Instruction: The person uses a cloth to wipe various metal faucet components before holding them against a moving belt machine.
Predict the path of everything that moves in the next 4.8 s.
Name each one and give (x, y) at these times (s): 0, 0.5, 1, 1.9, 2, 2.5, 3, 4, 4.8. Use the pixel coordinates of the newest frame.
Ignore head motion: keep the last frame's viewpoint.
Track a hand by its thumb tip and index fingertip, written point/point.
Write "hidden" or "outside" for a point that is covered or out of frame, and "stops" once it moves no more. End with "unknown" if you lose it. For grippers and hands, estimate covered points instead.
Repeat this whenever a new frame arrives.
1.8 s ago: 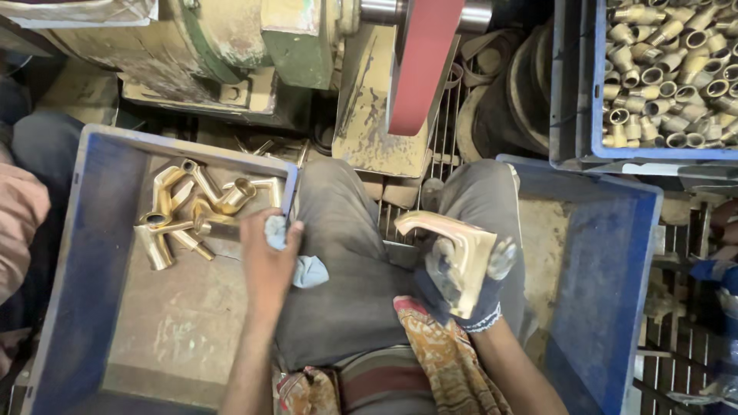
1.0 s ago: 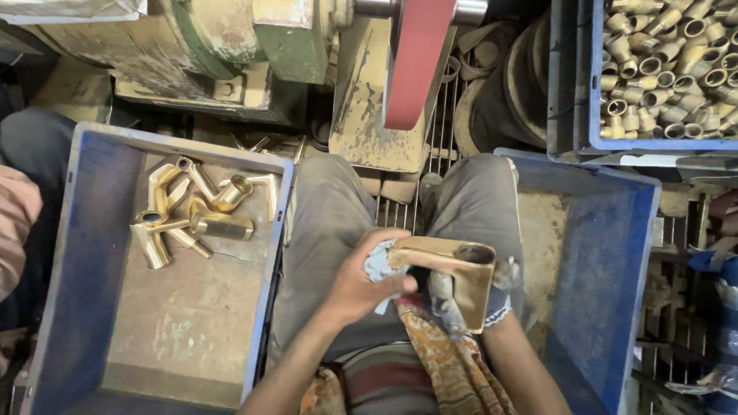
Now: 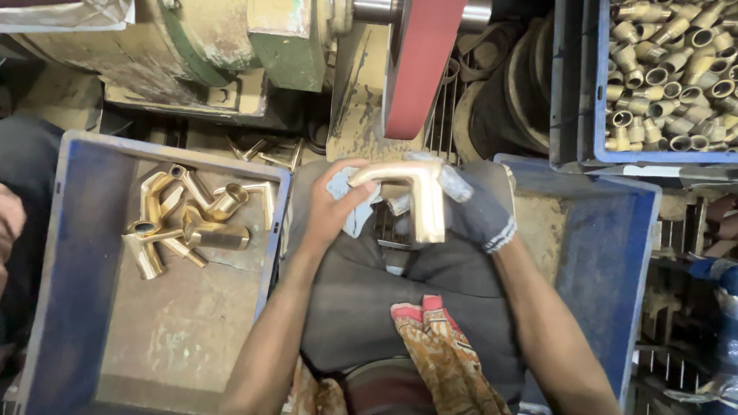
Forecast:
light blue cloth: (352, 196) (351, 180) (352, 173) (350, 225) (313, 220) (318, 199) (387, 199) (370, 156) (363, 190)
brass faucet with wide curved spout: (417, 187) (399, 170) (395, 171) (420, 252) (429, 247) (442, 244) (424, 214) (399, 171) (386, 218)
left hand: (370, 187)/(368, 166) (352, 153)/(358, 152) (349, 143)/(354, 155) (356, 204)/(357, 184) (324, 197)/(313, 176) (330, 205)/(316, 176) (396, 186)/(401, 167) (389, 167)/(387, 146) (367, 178)/(375, 163)
right hand: (436, 178)/(415, 168) (424, 157)/(394, 167) (414, 155)/(390, 165) (429, 290)/(419, 228) (430, 287)/(430, 244) (459, 274)/(429, 232) (458, 216)/(420, 202) (427, 151)/(407, 153) (416, 235)/(411, 186)

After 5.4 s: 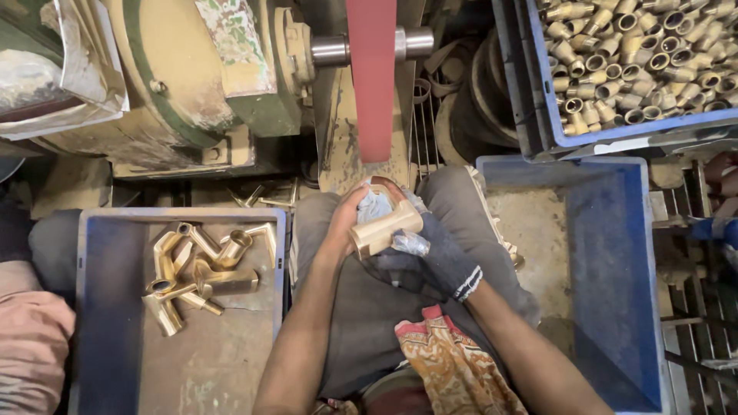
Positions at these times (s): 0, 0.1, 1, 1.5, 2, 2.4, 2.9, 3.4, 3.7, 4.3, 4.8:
light blue cloth: (374, 205) (371, 201) (374, 192) (376, 187) (371, 186) (373, 188) hidden hidden hidden (363, 229) (357, 257)
brass faucet with wide curved spout: (387, 225) (383, 220) (372, 194) (372, 204) (368, 200) (369, 203) (368, 201) (372, 205) (368, 200) (399, 235) (425, 242)
left hand: (364, 188)/(376, 179) (364, 184)/(376, 179) (364, 170)/(381, 168) (370, 178)/(390, 179) (366, 176)/(388, 175) (364, 185)/(387, 184) (368, 182)/(384, 180) (370, 183)/(376, 178) (366, 181)/(374, 176) (339, 211)/(349, 191) (338, 241)/(341, 219)
right hand: (396, 235)/(387, 207) (392, 227)/(383, 210) (379, 185)/(368, 184) (377, 208)/(388, 197) (377, 196)/(379, 191) (377, 201)/(383, 190) (373, 194)/(377, 186) (376, 200)/(380, 193) (377, 191)/(375, 189) (405, 265)/(406, 226) (454, 236)/(409, 242)

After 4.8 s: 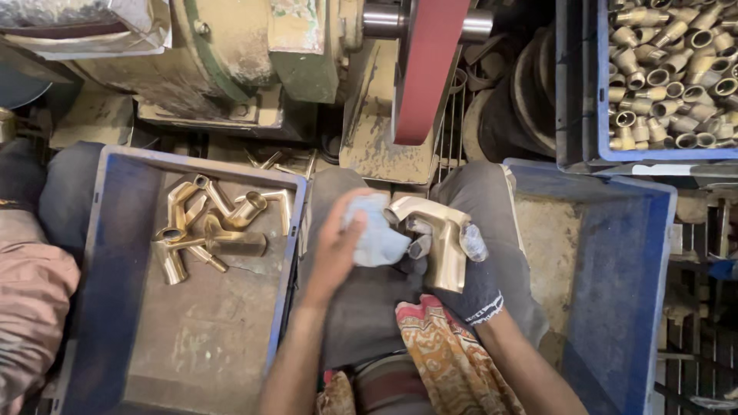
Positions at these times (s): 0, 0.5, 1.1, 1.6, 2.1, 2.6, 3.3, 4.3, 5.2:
light blue cloth: (375, 234) (313, 228) (394, 228) (389, 199) (384, 183) (385, 186) hidden (387, 184) (388, 175)
brass faucet with wide curved spout: (443, 231) (458, 235) (418, 243) (409, 223) (400, 197) (400, 191) (400, 196) (406, 192) (406, 189)
left hand: (359, 215)/(364, 194) (344, 252)/(323, 216) (395, 220)/(408, 203) (390, 193)/(410, 179) (386, 168)/(398, 164) (386, 161)/(402, 160) (383, 161)/(398, 164) (390, 166)/(403, 160) (391, 168)/(402, 161)
right hand: (474, 229)/(426, 228) (462, 261)/(437, 229) (403, 298)/(405, 257) (411, 254)/(403, 207) (404, 224)/(405, 202) (398, 216)/(399, 192) (408, 190)/(402, 184) (394, 231)/(398, 200) (396, 217)/(402, 193)

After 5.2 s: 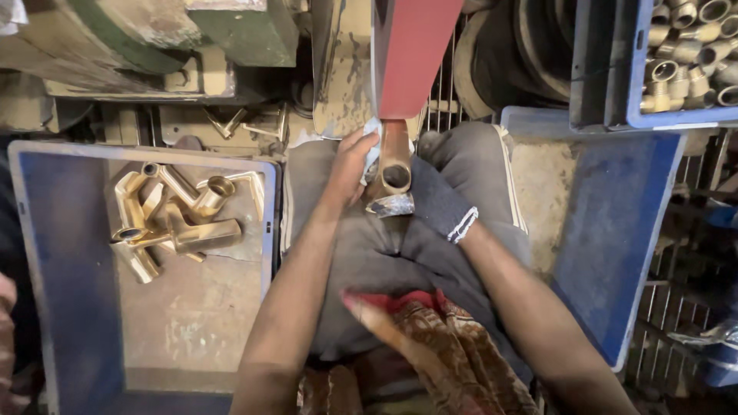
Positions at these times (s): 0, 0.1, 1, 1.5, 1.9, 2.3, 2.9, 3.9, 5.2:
light blue cloth: (371, 144) (372, 145) (373, 131) (373, 142) (375, 155) (372, 142) (371, 138) (375, 186) (365, 141)
brass faucet with wide curved spout: (394, 161) (394, 159) (389, 158) (393, 154) (400, 172) (393, 155) (389, 153) (397, 209) (383, 145)
left hand: (375, 135)/(387, 125) (374, 133)/(384, 124) (372, 115)/(381, 111) (372, 122)/(382, 119) (378, 144)/(391, 128) (372, 129)/(385, 117) (368, 111)/(378, 108) (370, 173)/(388, 150) (362, 111)/(374, 106)
right hand: (385, 199)/(390, 168) (385, 193)/(387, 161) (387, 155)/(393, 125) (386, 176)/(385, 149) (388, 217)/(394, 176) (389, 187)/(389, 159) (384, 140)/(387, 119) (389, 256)/(386, 208) (372, 169)/(384, 143)

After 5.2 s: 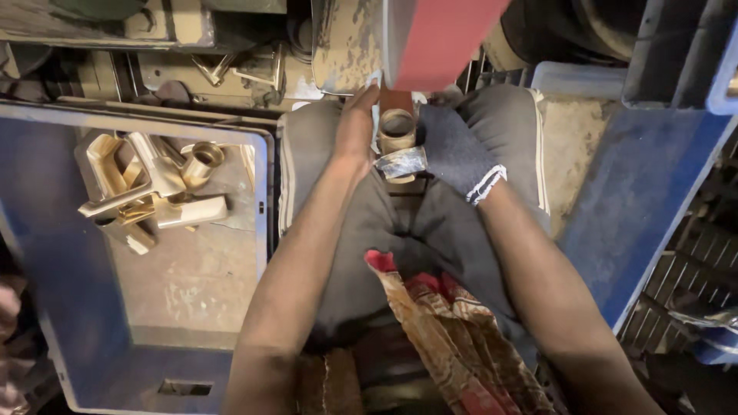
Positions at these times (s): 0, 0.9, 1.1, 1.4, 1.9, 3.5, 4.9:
light blue cloth: (376, 121) (382, 120) (382, 121) (385, 118) (378, 119) (377, 196) (264, 224)
brass faucet with wide curved spout: (397, 129) (409, 141) (410, 138) (404, 140) (401, 134) (529, 222) hidden
left hand: (373, 87)/(386, 79) (382, 102)/(396, 89) (383, 104)/(396, 96) (386, 102)/(399, 101) (379, 99)/(394, 97) (367, 182)/(376, 167) (256, 223)/(249, 193)
right hand: (386, 162)/(400, 131) (399, 190)/(404, 149) (403, 182)/(400, 156) (402, 157)/(394, 137) (408, 143)/(399, 123) (511, 250)/(526, 240) (547, 227)/(543, 219)

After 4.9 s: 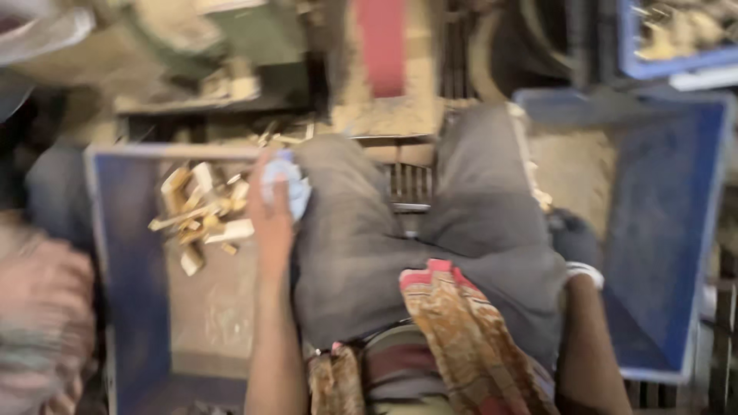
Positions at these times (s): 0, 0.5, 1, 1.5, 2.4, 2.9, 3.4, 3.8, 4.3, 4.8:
light blue cloth: (286, 184) (300, 198) (167, 266) (179, 253) (278, 259) (306, 204) (309, 200) (388, 188) (393, 129) (394, 124)
brass faucet with long slim spout: (190, 256) (190, 256) (188, 246) (192, 240) (275, 225) (461, 182) (446, 177) (436, 165) (429, 102) (424, 92)
left hand: (280, 179)/(276, 161) (309, 198)/(296, 180) (181, 251)/(165, 251) (207, 243)/(177, 245) (275, 243)/(262, 227) (310, 184)/(306, 172) (339, 215)/(328, 187) (407, 199)/(398, 165) (414, 132)/(410, 118) (410, 119)/(412, 112)
right hand: (555, 226)/(552, 220) (469, 137)/(467, 118) (517, 103)/(507, 94) (507, 119)/(506, 96) (372, 243)/(365, 203) (415, 218)/(436, 199) (412, 218)/(430, 195) (419, 193)/(417, 160) (424, 127)/(421, 101) (422, 117)/(425, 98)

